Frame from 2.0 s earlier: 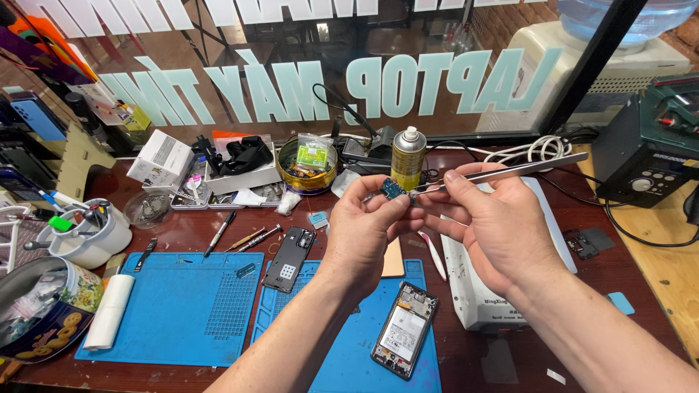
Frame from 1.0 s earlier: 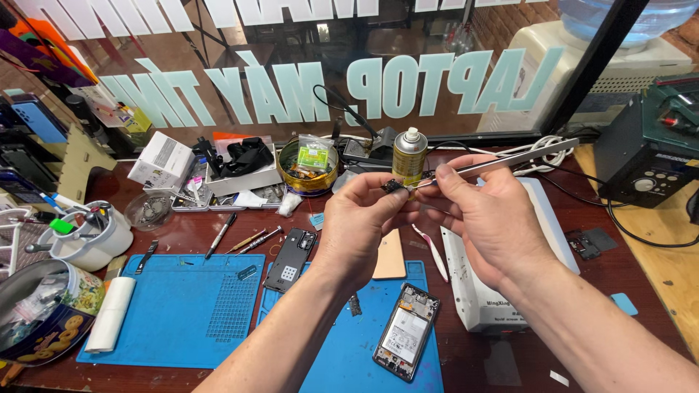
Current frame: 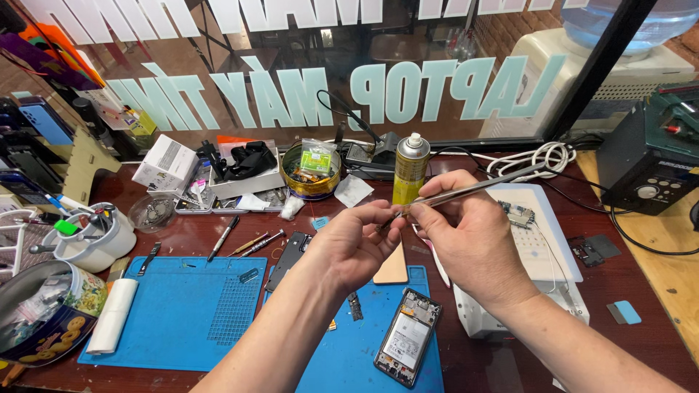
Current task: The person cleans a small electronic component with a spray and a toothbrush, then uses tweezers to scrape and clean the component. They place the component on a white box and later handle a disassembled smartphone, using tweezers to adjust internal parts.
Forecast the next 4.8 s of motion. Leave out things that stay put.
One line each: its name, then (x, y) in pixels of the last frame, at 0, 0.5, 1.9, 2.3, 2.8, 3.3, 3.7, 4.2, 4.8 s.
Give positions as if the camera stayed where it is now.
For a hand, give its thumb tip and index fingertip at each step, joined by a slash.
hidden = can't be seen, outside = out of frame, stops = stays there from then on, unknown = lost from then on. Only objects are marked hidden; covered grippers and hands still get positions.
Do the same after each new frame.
long metal tweezers: (476, 188) (471, 198) (465, 191) (469, 187) (478, 189) (484, 187) stops
left hand: (389, 212)/(386, 204) (394, 231)/(392, 224) (392, 224)/(389, 219) (396, 221)/(397, 212) (396, 215)/(400, 207) (395, 213)/(397, 206) (396, 212)/(396, 203) stops
right hand: (416, 208)/(423, 201) (418, 220)/(423, 211) (416, 212)/(420, 206) (429, 201)/(430, 198) (446, 190)/(446, 186) (438, 194)/(442, 187) stops

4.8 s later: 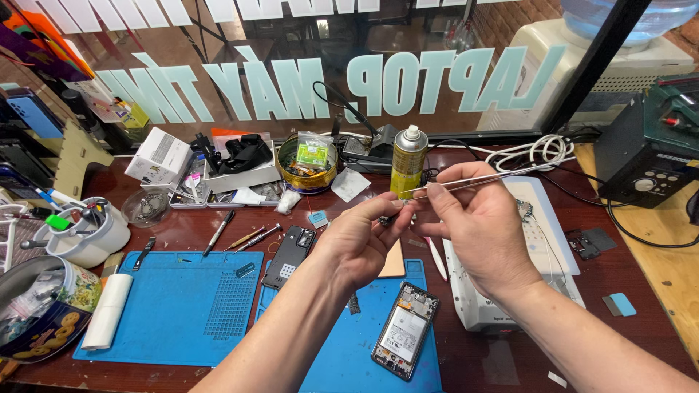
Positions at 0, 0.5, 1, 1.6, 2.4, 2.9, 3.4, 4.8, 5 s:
small blue circuit board: (392, 213) (392, 214) (394, 212) (395, 214) (395, 215) (400, 217) (403, 225) (399, 217) (393, 215)
long metal tweezers: (488, 177) (488, 176) (488, 177) (490, 178) (489, 181) (490, 194) (488, 198) (473, 181) (474, 185)
left hand: (397, 201)/(396, 196) (393, 200)/(395, 198) (395, 204)/(397, 193) (397, 203)/(400, 197) (397, 206)/(398, 197) (397, 207)/(397, 199) (401, 217)/(402, 212) (396, 209)/(397, 202) (392, 206)/(394, 201)
right hand: (434, 186)/(437, 180) (438, 185)/(442, 178) (439, 185)/(443, 178) (439, 185)/(443, 180) (433, 190)/(440, 185) (428, 201)/(431, 194) (428, 210)/(428, 206) (427, 192)/(430, 188) (429, 191)/(430, 187)

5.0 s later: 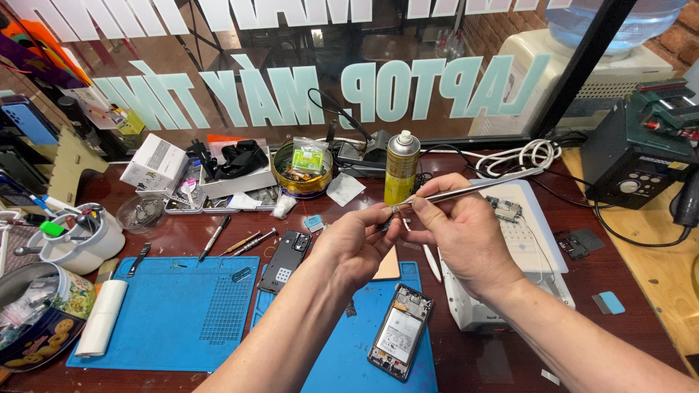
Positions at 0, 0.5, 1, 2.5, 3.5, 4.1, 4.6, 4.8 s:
small blue circuit board: (389, 221) (394, 218) (389, 215) (393, 217) (383, 222) (380, 216) (388, 202) (391, 200)
long metal tweezers: (467, 190) (472, 182) (480, 174) (473, 183) (460, 185) (448, 178) (494, 149) (499, 150)
left hand: (388, 211)/(389, 206) (392, 209)/(395, 203) (388, 202)/(391, 200) (390, 208)/(390, 203) (383, 211)/(384, 209) (378, 207)/(378, 202) (378, 188)/(388, 186) (381, 187)/(393, 187)
right hand: (423, 196)/(424, 193) (425, 192)/(426, 189) (430, 182)/(432, 177) (417, 195)/(418, 190) (413, 195)/(411, 193) (428, 175)/(420, 181) (442, 153)/(440, 156) (437, 157)/(438, 159)

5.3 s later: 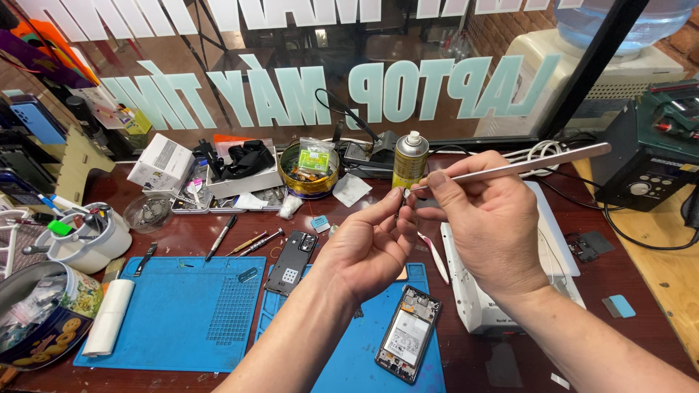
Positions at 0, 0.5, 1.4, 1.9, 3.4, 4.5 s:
small blue circuit board: (401, 205) (399, 213) (391, 223) (360, 237) (319, 203) (419, 208)
long metal tweezers: (509, 169) (491, 160) (478, 181) (379, 187) (371, 140) (479, 170)
left hand: (392, 191)/(404, 191) (395, 199)/(398, 193) (383, 210)/(392, 204) (356, 236)/(359, 216) (308, 201)/(320, 200) (409, 206)/(414, 199)
right hand: (435, 175)/(441, 177) (424, 179)/(430, 178) (448, 177)/(441, 183) (379, 220)/(365, 214) (335, 162)/(346, 159) (465, 160)/(451, 167)

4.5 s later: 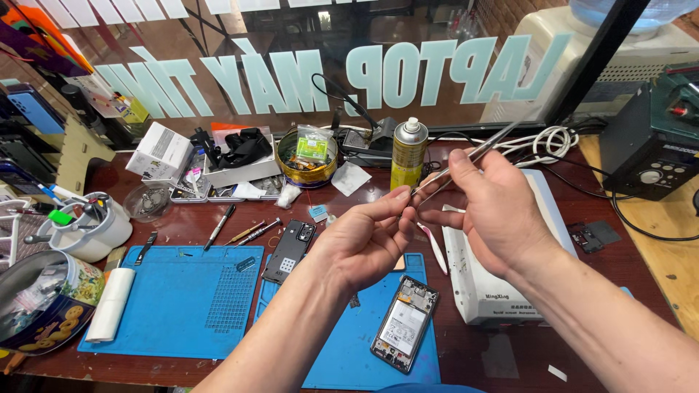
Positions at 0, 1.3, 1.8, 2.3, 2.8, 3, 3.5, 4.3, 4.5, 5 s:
long metal tweezers: (470, 159) (461, 158) (467, 141) (466, 127) (450, 149) (464, 142) (480, 134) (472, 154) (482, 139) (474, 128)
left hand: (400, 196)/(407, 189) (406, 207)/(411, 199) (398, 203)/(403, 196) (397, 199)/(402, 191) (400, 199)/(405, 193) (395, 194)/(401, 188) (395, 189)/(402, 184) (393, 182)/(399, 176) (395, 184)/(400, 178) (396, 194)/(400, 186)
right hand: (455, 149)/(442, 156) (444, 157)/(432, 169) (442, 150)/(432, 158) (433, 151)/(429, 154) (437, 147)/(422, 164) (448, 144)/(428, 156) (449, 143)/(438, 145) (456, 146)/(437, 154) (457, 144)/(439, 144) (437, 150)/(435, 153)

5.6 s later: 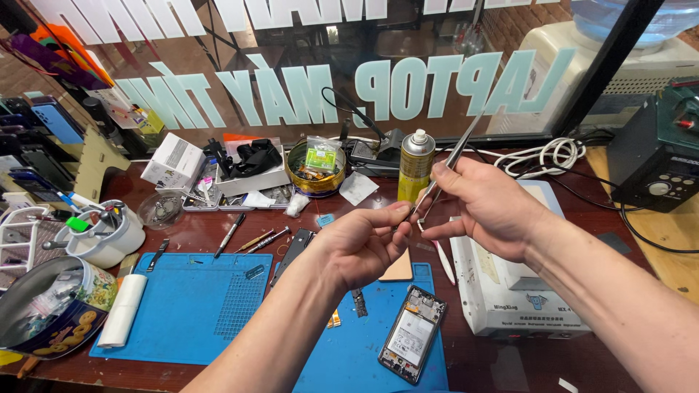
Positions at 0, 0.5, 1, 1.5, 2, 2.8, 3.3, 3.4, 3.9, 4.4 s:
small blue circuit board: (410, 214) (406, 209) (402, 201) (405, 199) (404, 202) (400, 204) (404, 198) (404, 198) (401, 198) (317, 220)
long metal tweezers: (450, 163) (464, 148) (477, 141) (483, 138) (465, 135) (470, 166) (489, 145) (491, 143) (489, 139) (416, 251)
left hand: (401, 209)/(406, 203) (397, 203)/(403, 200) (394, 197)/(401, 190) (398, 195)/(406, 187) (398, 197)/(402, 189) (393, 197)/(397, 190) (396, 193)/(406, 186) (396, 195)/(406, 185) (391, 196)/(402, 185) (312, 223)/(310, 212)
right hand: (437, 161)/(422, 176) (443, 156)/(430, 166) (448, 152)/(436, 155) (443, 154)/(440, 156) (428, 165)/(433, 161) (455, 161)/(438, 169) (457, 151)/(445, 156) (457, 150)/(445, 156) (459, 147)/(444, 155) (411, 264)/(425, 275)

